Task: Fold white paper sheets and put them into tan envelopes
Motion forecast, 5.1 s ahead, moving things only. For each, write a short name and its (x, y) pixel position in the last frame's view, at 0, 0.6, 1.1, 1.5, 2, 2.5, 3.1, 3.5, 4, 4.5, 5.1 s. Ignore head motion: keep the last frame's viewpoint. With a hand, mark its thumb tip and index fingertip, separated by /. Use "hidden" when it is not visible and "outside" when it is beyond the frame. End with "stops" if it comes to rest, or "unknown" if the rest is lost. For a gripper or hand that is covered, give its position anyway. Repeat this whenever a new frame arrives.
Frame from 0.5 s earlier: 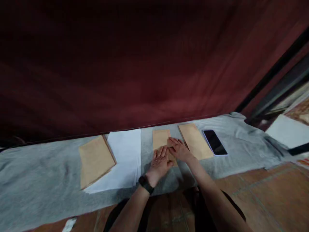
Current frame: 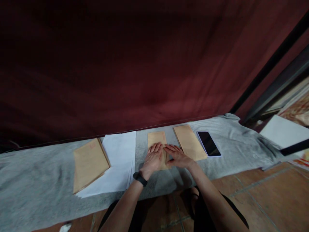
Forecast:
left hand: (161, 153)/(163, 146) (166, 140)/(165, 133) (166, 151)/(166, 143) (169, 163)/(169, 152) (169, 169)/(170, 158) (169, 176)/(161, 161) (155, 163)/(157, 160) (169, 145)/(166, 138) (165, 141)/(164, 134) (161, 156)/(158, 146) (173, 171)/(163, 152)
right hand: (168, 165)/(163, 149) (169, 167)/(163, 150) (171, 153)/(165, 153) (171, 152)/(167, 154) (159, 161)/(157, 152) (161, 158)/(160, 148) (158, 167)/(157, 155) (157, 168)/(157, 159) (159, 168)/(159, 158) (168, 161)/(169, 152) (168, 152)/(167, 149)

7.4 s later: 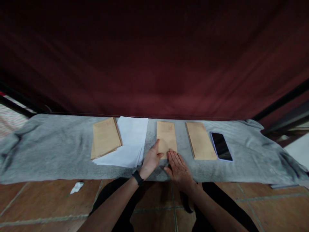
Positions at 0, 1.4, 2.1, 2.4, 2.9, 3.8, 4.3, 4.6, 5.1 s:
left hand: (162, 154)/(159, 140) (175, 175)/(171, 153) (175, 177)/(171, 155) (172, 177)/(172, 156) (170, 175)/(171, 158) (168, 176)/(171, 161) (168, 174)/(169, 158) (168, 174)/(168, 158) (168, 162)/(170, 152)
right hand: (165, 168)/(168, 154) (173, 168)/(171, 155) (172, 169)/(172, 156) (172, 169)/(172, 156) (172, 168)/(171, 156) (172, 170)/(172, 158) (171, 169)/(171, 158) (171, 170)/(171, 158) (166, 171)/(166, 161)

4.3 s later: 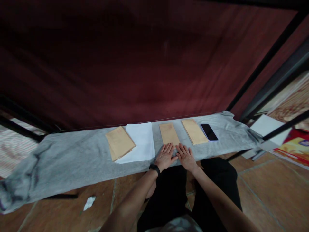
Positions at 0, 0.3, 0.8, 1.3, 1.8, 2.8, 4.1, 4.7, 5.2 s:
tan envelope: (169, 136) (169, 136) (170, 135) (170, 134) (170, 134) (170, 135) (171, 130) (176, 138) (176, 139)
left hand: (177, 157)/(174, 147) (177, 157)/(174, 147) (175, 149)/(174, 143) (176, 133)/(173, 128) (176, 134)/(174, 129) (174, 159)/(172, 148) (175, 143)/(173, 139) (176, 150)/(174, 148) (170, 149)/(170, 145)
right hand: (178, 154)/(176, 147) (178, 154)/(177, 147) (175, 156)/(173, 149) (175, 154)/(173, 147) (175, 154)/(173, 147) (178, 157)/(177, 149) (177, 147)/(176, 142) (179, 149)/(177, 153) (178, 155)/(179, 147)

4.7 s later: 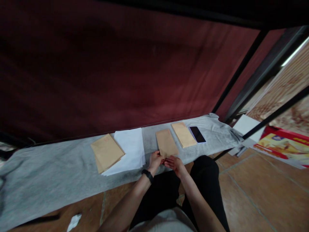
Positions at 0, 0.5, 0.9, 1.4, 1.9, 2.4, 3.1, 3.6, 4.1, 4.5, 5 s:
left hand: (167, 155)/(165, 153) (161, 155)/(161, 151) (172, 144)/(172, 138) (172, 137)/(172, 131) (170, 162)/(169, 151) (169, 171)/(170, 159) (169, 173)/(169, 160) (169, 173)/(168, 159) (174, 161)/(173, 153) (175, 147)/(172, 140) (174, 139)/(171, 132)
right hand: (169, 155)/(167, 159) (169, 160)/(170, 152) (169, 160)/(170, 152) (165, 160)/(167, 150) (169, 162)/(168, 153) (172, 162)/(174, 153) (177, 163)/(175, 155) (173, 166)/(171, 157) (175, 164)/(174, 156) stops

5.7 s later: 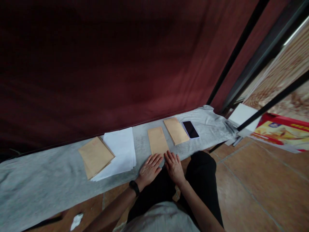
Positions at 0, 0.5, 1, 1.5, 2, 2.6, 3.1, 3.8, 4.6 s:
left hand: (161, 168)/(164, 158) (160, 169)/(163, 159) (157, 168)/(163, 158) (158, 168)/(162, 158) (161, 160)/(163, 155) (165, 139)/(164, 134) (163, 148)/(165, 141) (161, 157)/(162, 150) (154, 150)/(158, 152)
right hand: (167, 163)/(164, 154) (167, 164)/(164, 156) (168, 166)/(164, 156) (165, 163)/(163, 155) (164, 159)/(162, 152) (164, 163)/(161, 154) (165, 160)/(163, 153) (168, 146)/(166, 144) (160, 149)/(160, 148)

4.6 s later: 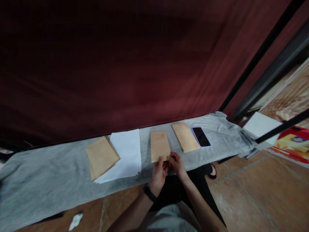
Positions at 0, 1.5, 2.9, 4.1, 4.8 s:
left hand: (162, 156)/(165, 158) (161, 159)/(161, 149) (168, 151)/(170, 144) (168, 174)/(168, 161) (169, 175)/(168, 161)
right hand: (168, 155)/(168, 154) (164, 173)/(162, 162) (166, 170)/(164, 161) (169, 168)/(166, 159) (164, 150)/(165, 143)

